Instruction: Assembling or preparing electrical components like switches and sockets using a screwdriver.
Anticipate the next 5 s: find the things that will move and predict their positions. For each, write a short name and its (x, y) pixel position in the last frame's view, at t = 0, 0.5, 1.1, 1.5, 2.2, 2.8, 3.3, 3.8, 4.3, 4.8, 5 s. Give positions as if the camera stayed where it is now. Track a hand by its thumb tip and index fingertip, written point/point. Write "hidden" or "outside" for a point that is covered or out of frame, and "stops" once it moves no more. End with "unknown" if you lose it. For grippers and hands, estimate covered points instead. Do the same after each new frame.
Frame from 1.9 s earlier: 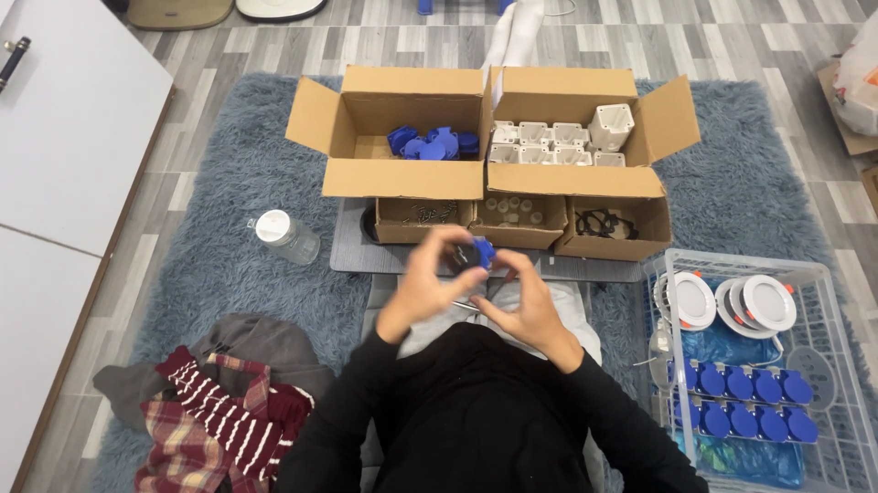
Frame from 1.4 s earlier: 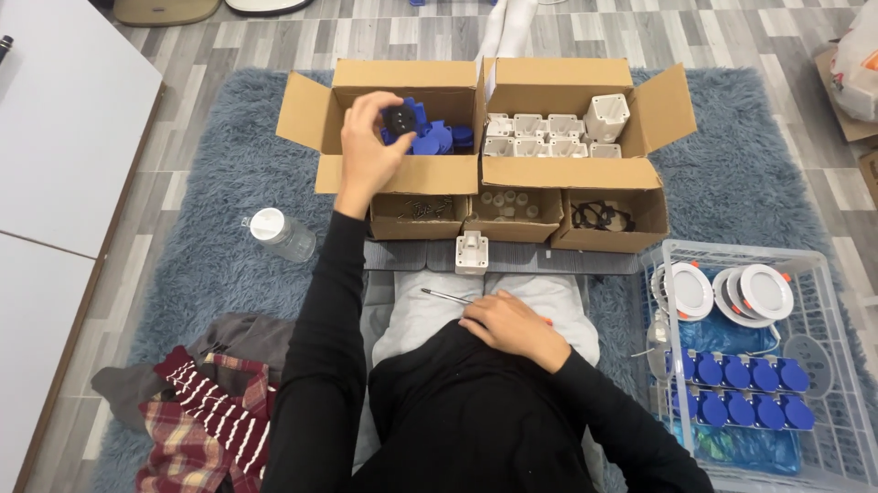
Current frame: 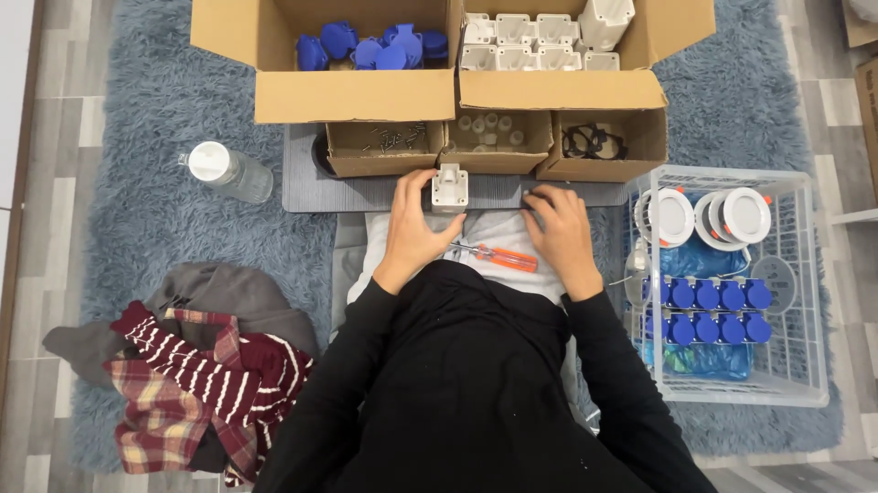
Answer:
white plastic socket housing: (450, 189) (466, 201) (464, 206) (459, 208) (458, 210) (459, 209) (459, 209) (459, 207) (459, 209) (464, 209) (467, 209)
left hand: (462, 217)/(435, 169) (477, 229)/(456, 178) (478, 226)/(455, 187) (476, 223)/(464, 183) (475, 224)/(467, 184) (478, 224)/(465, 186) (475, 226)/(465, 187) (474, 225)/(465, 186) (479, 226)/(467, 187) (480, 237)/(466, 179) (481, 237)/(468, 177)
right hand: (522, 209)/(522, 197) (495, 199)/(492, 198) (468, 191)/(460, 190) (466, 193)/(458, 189) (462, 198)/(456, 192) (463, 196)/(458, 194) (463, 198)/(457, 195) (465, 198)/(458, 194) (466, 200)/(459, 199) (472, 197)/(464, 193) (473, 193)/(466, 189)

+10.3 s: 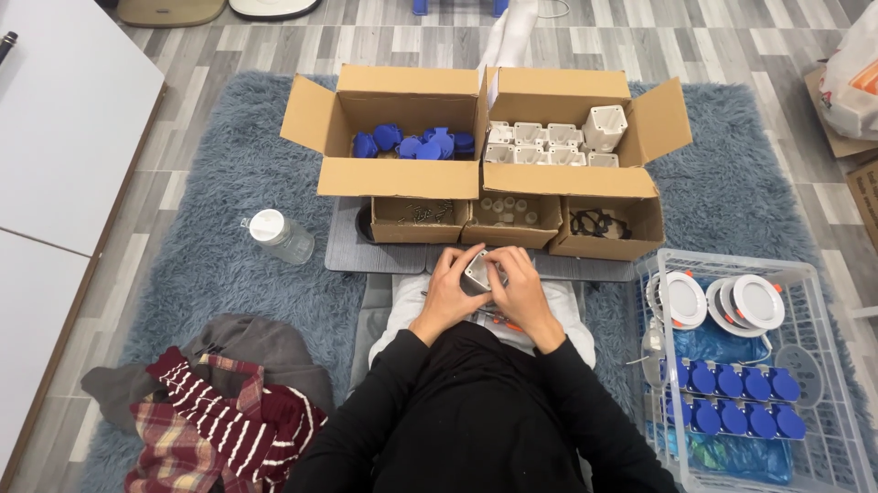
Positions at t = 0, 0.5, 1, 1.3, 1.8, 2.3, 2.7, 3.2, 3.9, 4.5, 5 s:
right hand: (488, 262)/(483, 260) (494, 267)/(492, 263) (486, 262)/(481, 258) (487, 264)/(483, 261) (508, 260)/(502, 251) (500, 264)/(495, 260) (495, 259)/(489, 255) (480, 258)/(475, 255) stops

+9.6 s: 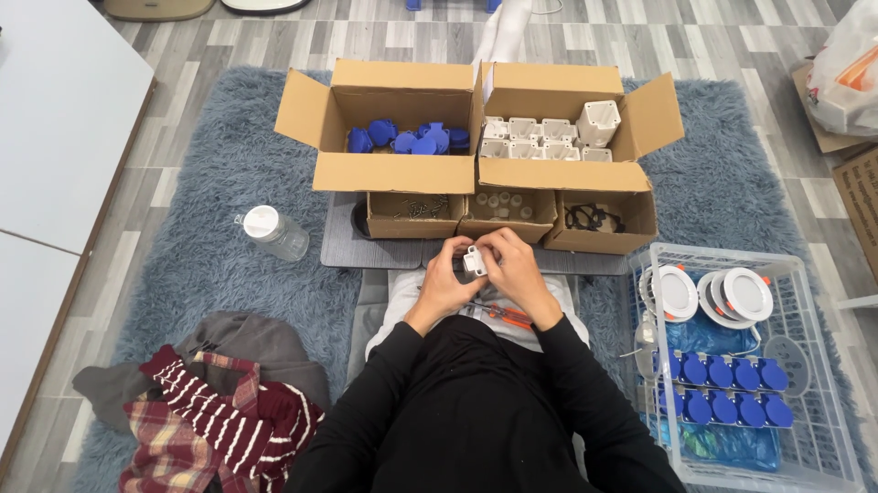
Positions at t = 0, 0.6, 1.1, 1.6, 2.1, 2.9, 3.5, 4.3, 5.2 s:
right hand: (483, 250)/(478, 249) (483, 250)/(477, 248) (483, 249)/(478, 248) (484, 249)/(479, 249) (484, 251)/(478, 249) (484, 250)/(478, 247) (483, 251)/(478, 250) (496, 271)/(490, 271) (503, 267)/(496, 267)

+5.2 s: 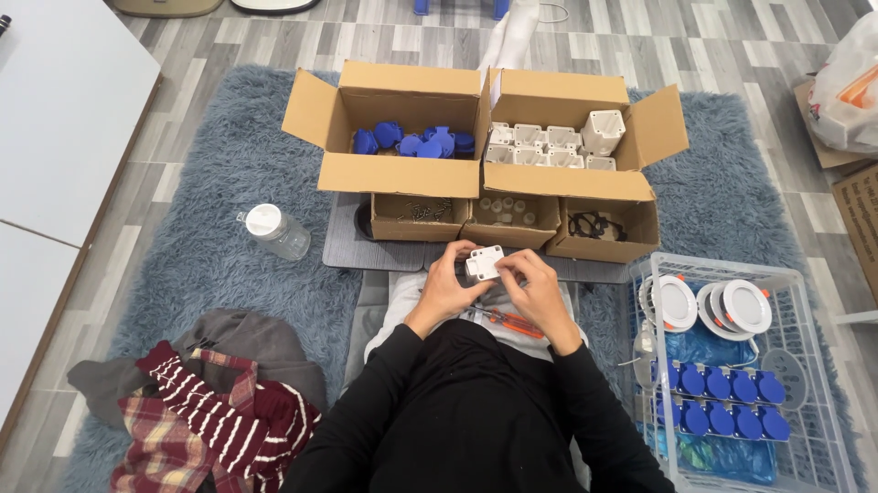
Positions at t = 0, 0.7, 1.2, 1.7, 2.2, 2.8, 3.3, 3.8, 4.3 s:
left hand: (491, 286)/(472, 248) (494, 286)/(474, 248) (488, 285)/(482, 245) (495, 288)/(490, 253) (490, 294)/(486, 251) (481, 273)/(487, 249) (489, 296)/(485, 248) (492, 297)/(487, 247) (496, 305)/(488, 248)
right hand: (504, 271)/(497, 270) (507, 270)/(501, 267) (516, 267)/(510, 263) (522, 266)/(504, 253) (494, 301)/(498, 257) (494, 302)/(497, 264) (499, 300)/(504, 258) (504, 291)/(507, 251) (507, 291)/(506, 255)

